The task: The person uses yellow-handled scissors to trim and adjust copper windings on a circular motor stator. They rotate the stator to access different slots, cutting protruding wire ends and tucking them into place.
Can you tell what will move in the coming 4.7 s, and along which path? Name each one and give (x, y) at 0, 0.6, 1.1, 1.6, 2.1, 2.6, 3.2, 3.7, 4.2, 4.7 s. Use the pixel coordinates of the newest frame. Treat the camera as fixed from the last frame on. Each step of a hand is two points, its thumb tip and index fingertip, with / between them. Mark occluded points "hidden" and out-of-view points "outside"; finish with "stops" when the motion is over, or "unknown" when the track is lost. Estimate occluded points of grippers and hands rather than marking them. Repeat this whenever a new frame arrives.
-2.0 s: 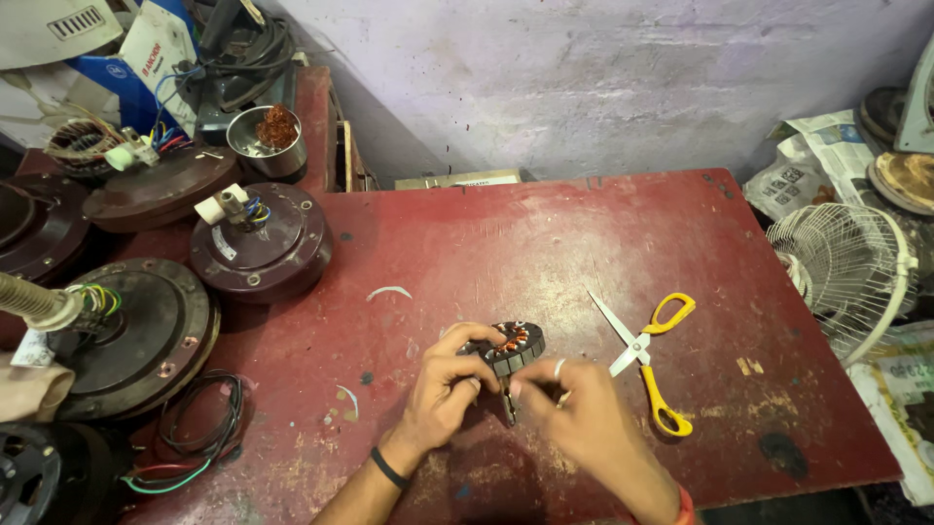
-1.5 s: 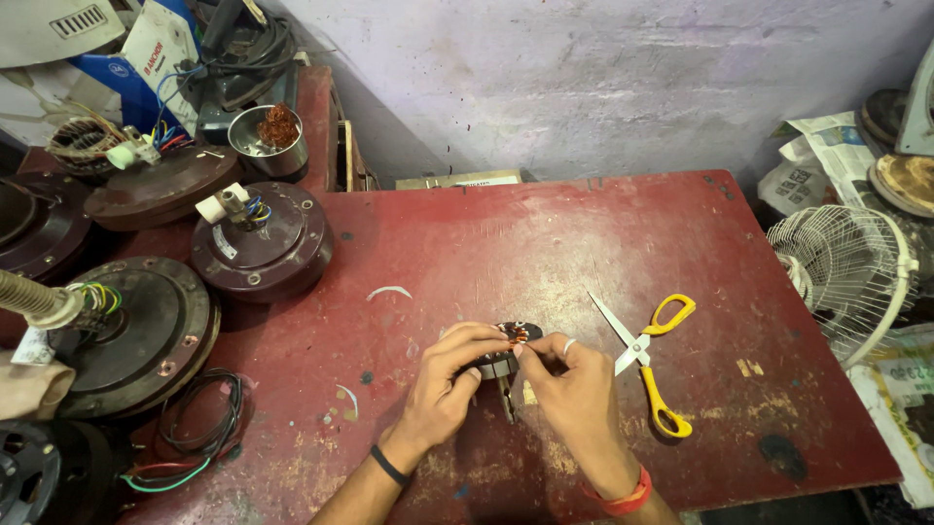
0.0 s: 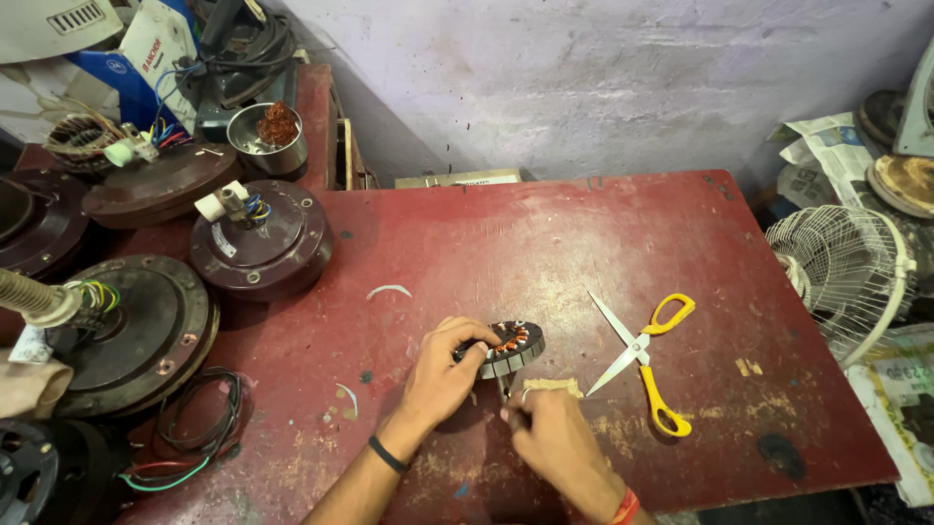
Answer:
left hand: (480, 346)/(492, 339) (473, 391)/(490, 391) (471, 384)/(495, 362) (475, 363)/(493, 343) (479, 360)/(491, 341) (476, 384)/(494, 382) (478, 375)/(496, 365) (477, 384)/(498, 353) (472, 374)/(493, 345) (510, 390)/(499, 345)
right hand: (514, 415)/(509, 405) (508, 407)/(508, 406) (510, 345)/(507, 338) (528, 367)/(531, 358) (522, 418)/(517, 413) (503, 423)/(500, 412) (512, 358)/(507, 344) (516, 361)/(516, 345) (523, 377)/(525, 378) (525, 383)/(525, 385)

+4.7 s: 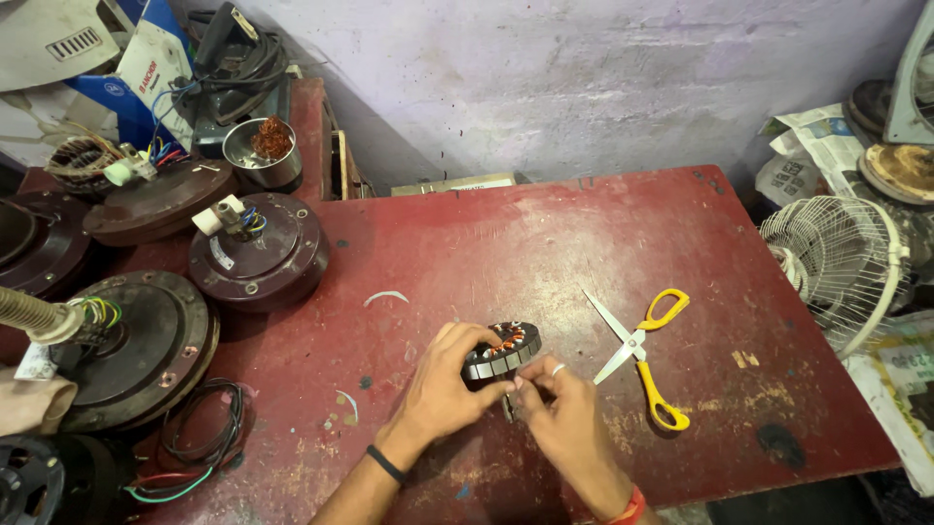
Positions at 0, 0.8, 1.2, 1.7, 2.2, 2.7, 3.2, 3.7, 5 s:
yellow-handled scissors: (635, 343) (635, 343) (635, 343) (635, 343) (635, 343) (635, 343) (635, 343) (635, 343) (637, 301)
left hand: (505, 387)/(493, 344) (489, 378)/(498, 345) (490, 375)/(492, 350) (495, 374)/(500, 346) (500, 372)/(500, 334) (512, 367)/(510, 337) stops
right hand: (521, 380)/(521, 383) (494, 513)/(484, 480) outside (646, 430)/(669, 409) (523, 385)/(529, 394) (538, 342)/(535, 330) (523, 345)/(519, 336) (517, 343)/(520, 343) (615, 313)/(616, 315)

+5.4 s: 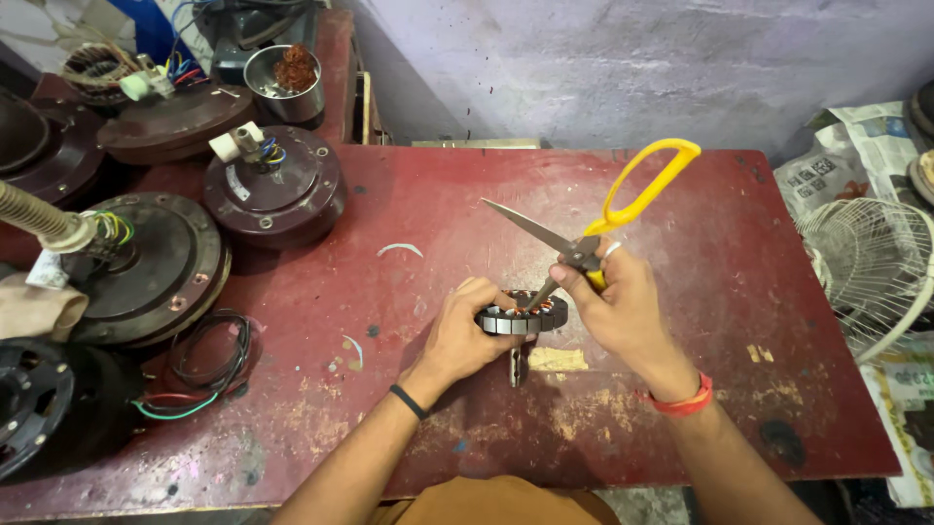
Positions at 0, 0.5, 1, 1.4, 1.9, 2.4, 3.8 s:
motor stator with copper windings: (521, 314) (524, 317) (522, 311) (523, 310) (522, 311) (524, 311) (530, 260)
yellow-handled scissors: (582, 254) (579, 246) (568, 250) (546, 227) (562, 260) (540, 214) (741, 271)
left hand: (526, 335)/(508, 314) (527, 337)/(505, 318) (528, 333)/(516, 307) (527, 331)/(510, 309) (524, 333)/(514, 306) (526, 331)/(509, 311) (537, 265)/(521, 246)
right hand: (556, 267)/(569, 265) (554, 268)/(565, 264) (547, 273)/(558, 270) (529, 251)/(533, 239) (541, 280)/(548, 279) (523, 239)/(525, 226) (684, 271)/(703, 276)

